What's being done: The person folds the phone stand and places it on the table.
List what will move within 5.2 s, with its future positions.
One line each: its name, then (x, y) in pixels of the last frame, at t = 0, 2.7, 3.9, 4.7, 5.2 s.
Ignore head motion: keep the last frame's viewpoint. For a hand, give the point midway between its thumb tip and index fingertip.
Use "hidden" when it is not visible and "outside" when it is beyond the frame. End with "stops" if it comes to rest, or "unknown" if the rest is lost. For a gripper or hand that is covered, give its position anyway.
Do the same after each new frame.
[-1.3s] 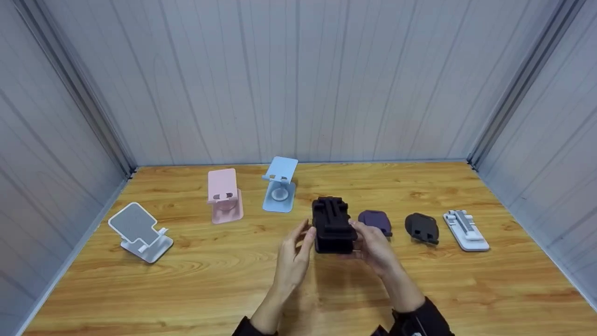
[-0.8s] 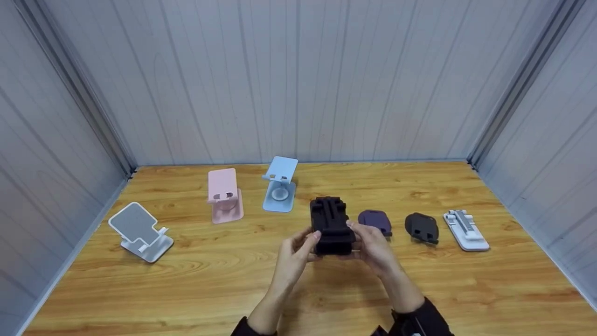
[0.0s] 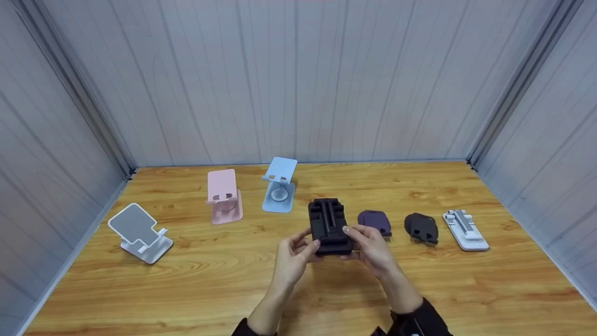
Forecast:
black rectangular folding phone stand: (329, 227) hidden hidden (498, 287) (498, 287)
white folding phone stand with gray pad: (140, 233) (141, 232) (168, 213) (215, 208) (249, 216)
left hand: (313, 233) (126, 229) (150, 211) (197, 202) (231, 208)

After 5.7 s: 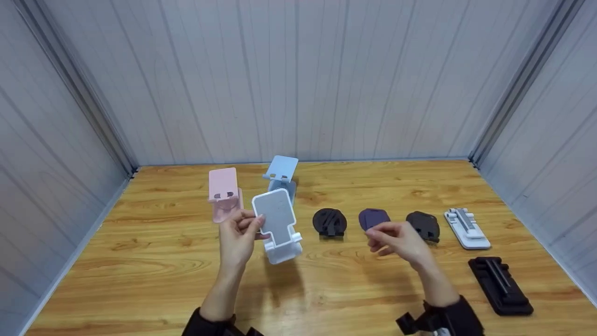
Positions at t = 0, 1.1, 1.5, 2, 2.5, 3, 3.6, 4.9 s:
white folding phone stand with gray pad: (278, 226) (315, 240) (317, 240) (316, 237) (314, 239) (309, 243) stops
left hand: (261, 216) (297, 230) (300, 230) (308, 238) (306, 238) (301, 234) (298, 230) (290, 221)
right hand: (364, 234) (324, 254) (326, 253) (326, 250) (322, 252) (314, 256) stops

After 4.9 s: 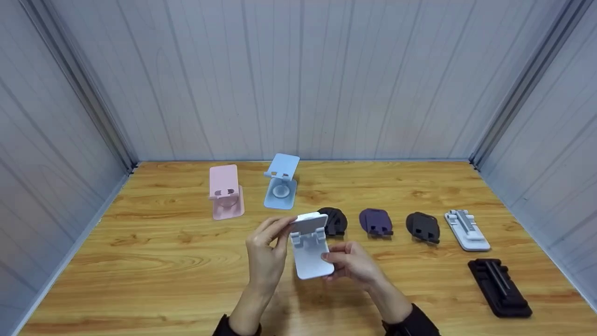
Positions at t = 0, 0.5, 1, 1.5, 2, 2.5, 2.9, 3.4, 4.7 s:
white folding phone stand with gray pad: (311, 245) (314, 245) (319, 240) (327, 233) (331, 230) (332, 231) (332, 230) stops
left hand: (292, 219) (292, 221) (302, 225) (312, 233) (317, 237) (318, 241) (319, 241) (325, 241) (321, 235)
right hand: (315, 255) (318, 251) (321, 247) (329, 239) (334, 237) (334, 234) (335, 230) stops

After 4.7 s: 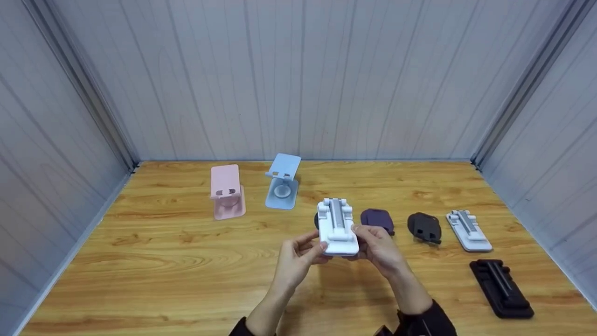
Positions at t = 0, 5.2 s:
white folding phone stand with gray pad: (337, 228) (445, 279)
light blue phone stand: (283, 180) (280, 217)
left hand: (322, 235) (266, 208)

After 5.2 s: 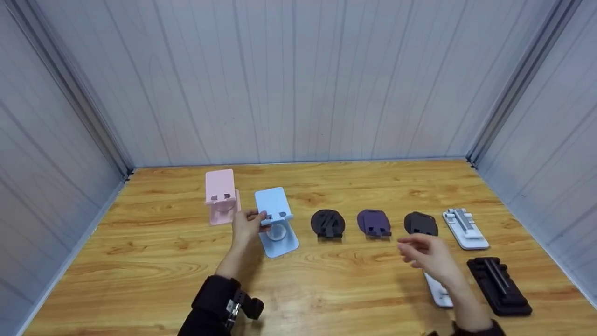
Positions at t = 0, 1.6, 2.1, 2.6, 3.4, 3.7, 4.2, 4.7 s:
light blue phone stand: (276, 220) (324, 235) (329, 234) (330, 237) stops
left hand: (262, 212) (309, 225) (315, 228) (314, 229) (318, 233) (319, 233) (304, 218) (315, 229)

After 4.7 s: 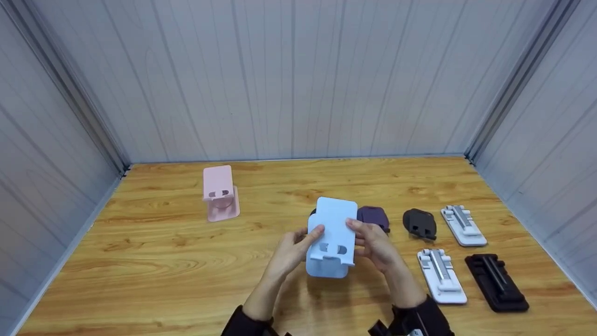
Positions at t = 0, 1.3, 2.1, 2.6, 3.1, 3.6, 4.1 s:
right hand: (337, 223) (342, 220) (342, 220) (342, 221) (344, 221) (345, 221) (351, 214)

